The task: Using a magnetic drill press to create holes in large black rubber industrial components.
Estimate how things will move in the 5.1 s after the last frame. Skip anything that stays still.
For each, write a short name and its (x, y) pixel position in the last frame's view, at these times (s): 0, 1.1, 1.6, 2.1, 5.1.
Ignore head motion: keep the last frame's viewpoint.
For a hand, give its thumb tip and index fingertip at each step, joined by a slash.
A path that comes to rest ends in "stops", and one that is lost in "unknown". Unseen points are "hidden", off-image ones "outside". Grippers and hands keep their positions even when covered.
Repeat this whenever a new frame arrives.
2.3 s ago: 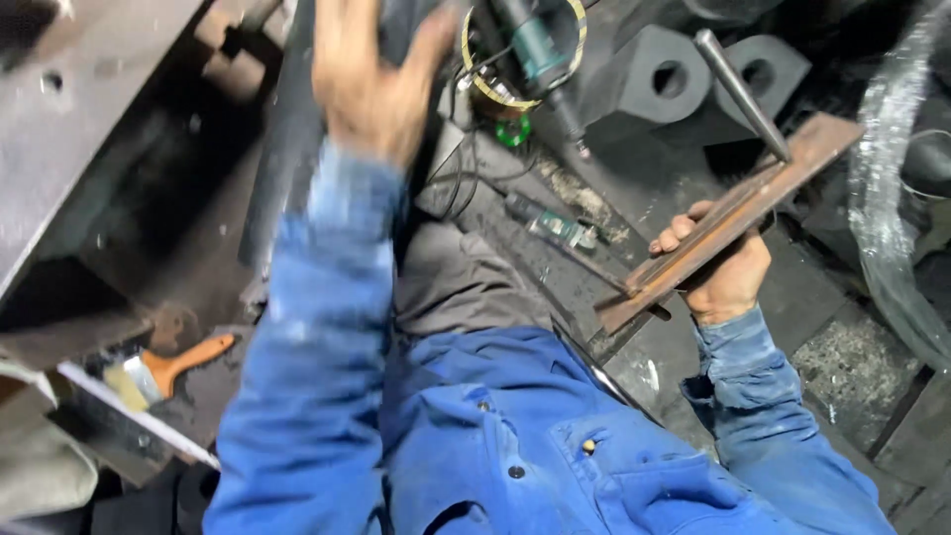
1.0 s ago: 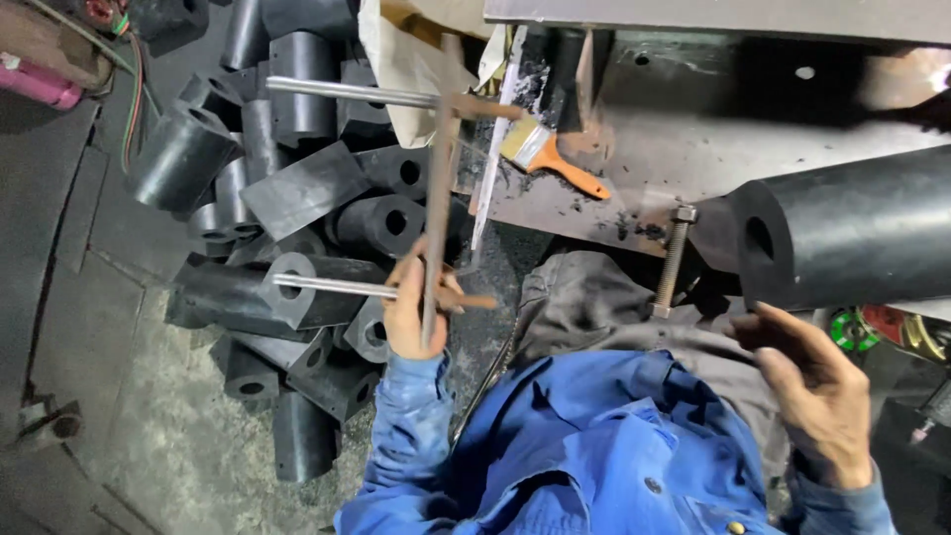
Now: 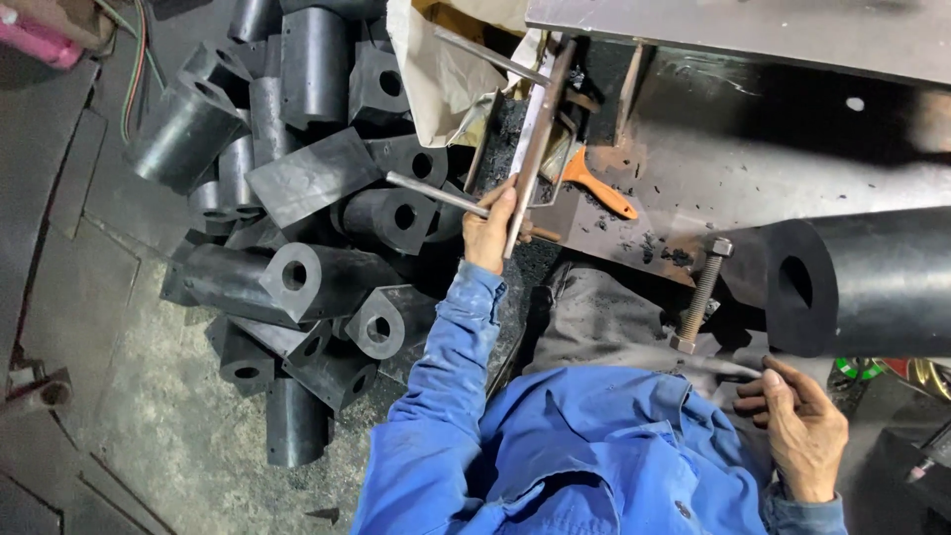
rusty steel jig with two pins: (538, 146) (527, 137) (493, 141) stops
black rubber block with bore: (865, 282) (865, 282) (865, 282) outside (416, 98)
left hand: (507, 193)/(515, 177) (496, 189)/(482, 208) (470, 200)/(461, 200) (680, 272)/(677, 243) (423, 201)/(419, 214)
right hand: (770, 376)/(768, 361) (891, 373)/(864, 371) unknown

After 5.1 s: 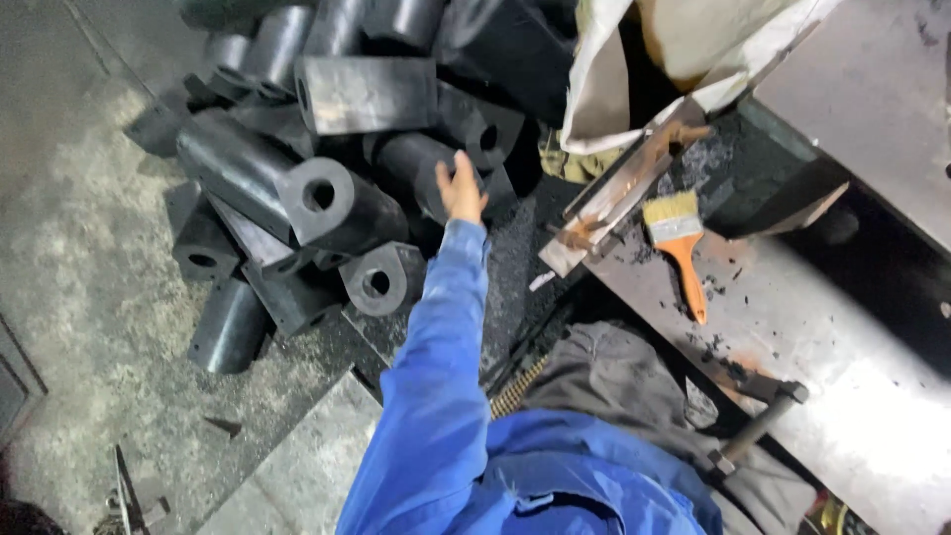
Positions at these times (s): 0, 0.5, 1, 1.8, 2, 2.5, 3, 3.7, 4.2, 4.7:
black rubber block with bore: (513, 52) (513, 52) (513, 52) (513, 52) (568, 59) (528, 116) (331, 84) (284, 62) stops
white woven sack: (676, 62) (676, 62) (676, 62) (676, 62) (676, 62) (676, 62) (676, 62) (635, 58) (643, 62) (664, 77)
left hand: (457, 158)/(441, 165) (500, 198)/(491, 200) (468, 276)/(467, 282) (509, 109)/(476, 104) (554, 72)/(512, 51) (556, 139)/(522, 141) (314, 57)/(283, 76) (539, 96)/(530, 110) (513, 96)/(509, 111) (553, 114)/(504, 107)

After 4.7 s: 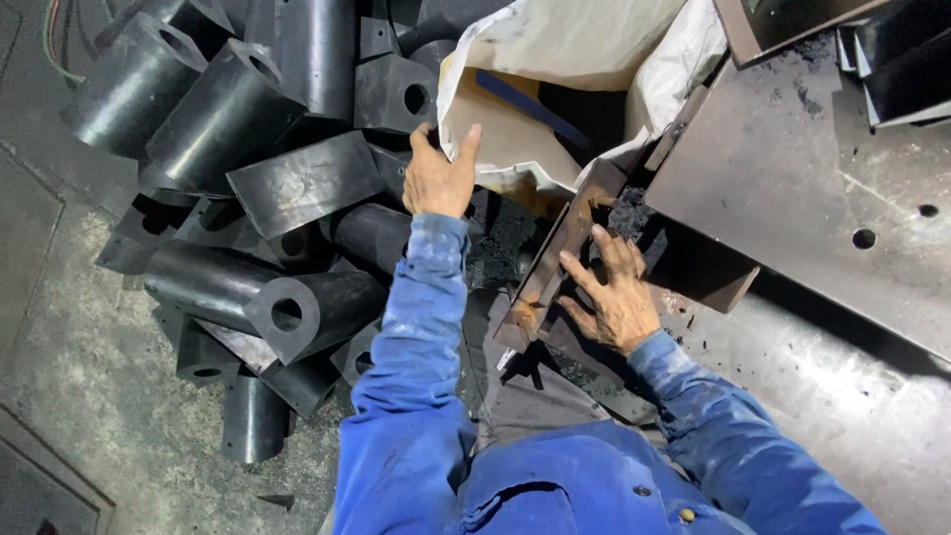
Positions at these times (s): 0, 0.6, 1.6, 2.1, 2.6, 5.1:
rusty steel jig with two pins: (562, 253) (573, 240) (527, 282) stops
white woven sack: (572, 89) (587, 110) (551, 93) (553, 56) (490, 76) (490, 76)
left hand: (478, 136)/(430, 133) (534, 270)/(519, 256) (570, 122)/(555, 123) (589, 61)/(580, 12) (450, 317)/(451, 298) outside
right hand: (565, 302)/(563, 255) (572, 291)/(589, 243) (556, 288)/(575, 236) (558, 272)/(579, 219) (535, 265)/(556, 220) unknown

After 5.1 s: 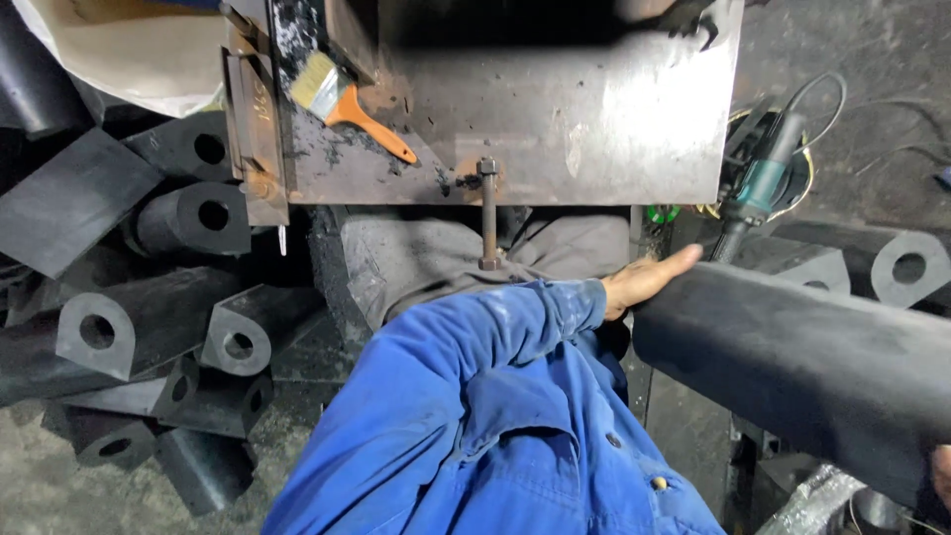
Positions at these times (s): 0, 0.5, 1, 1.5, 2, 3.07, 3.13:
black rubber block with bore: (802, 372) (703, 182) (719, 212) (712, 206) (708, 196) (723, 195) (719, 189)
left hand: (695, 254)/(693, 285) (590, 172)/(561, 137) (581, 231)/(553, 184) (501, 97)/(491, 91) (574, 90)/(615, 92) (480, 171)/(464, 122) (473, 191)/(458, 148)

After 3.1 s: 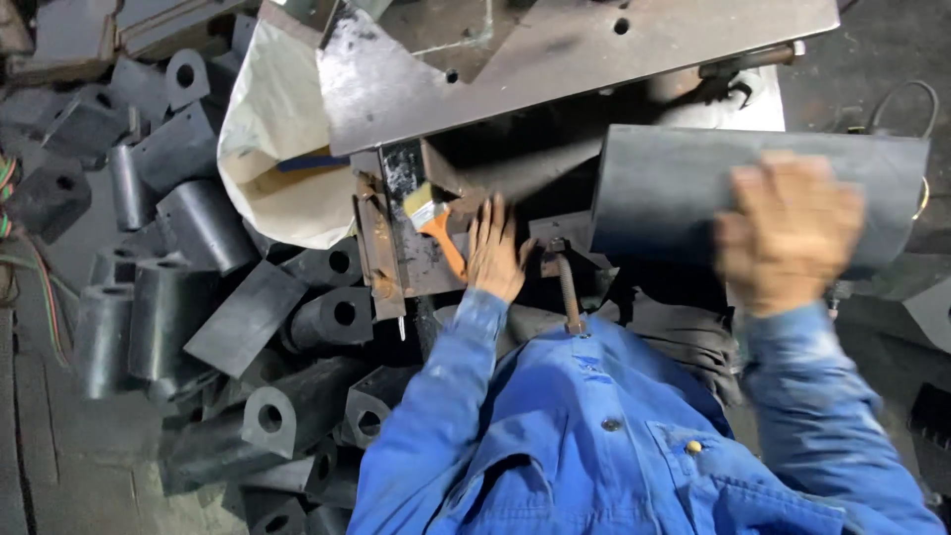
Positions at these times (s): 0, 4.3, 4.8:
black rubber block with bore: (758, 201) hidden (684, 172)
white measuring tape: (401, 328) (405, 332) (673, 160)
left hand: (530, 241)/(512, 208) (351, 373)/(350, 360) (515, 173)/(512, 169)

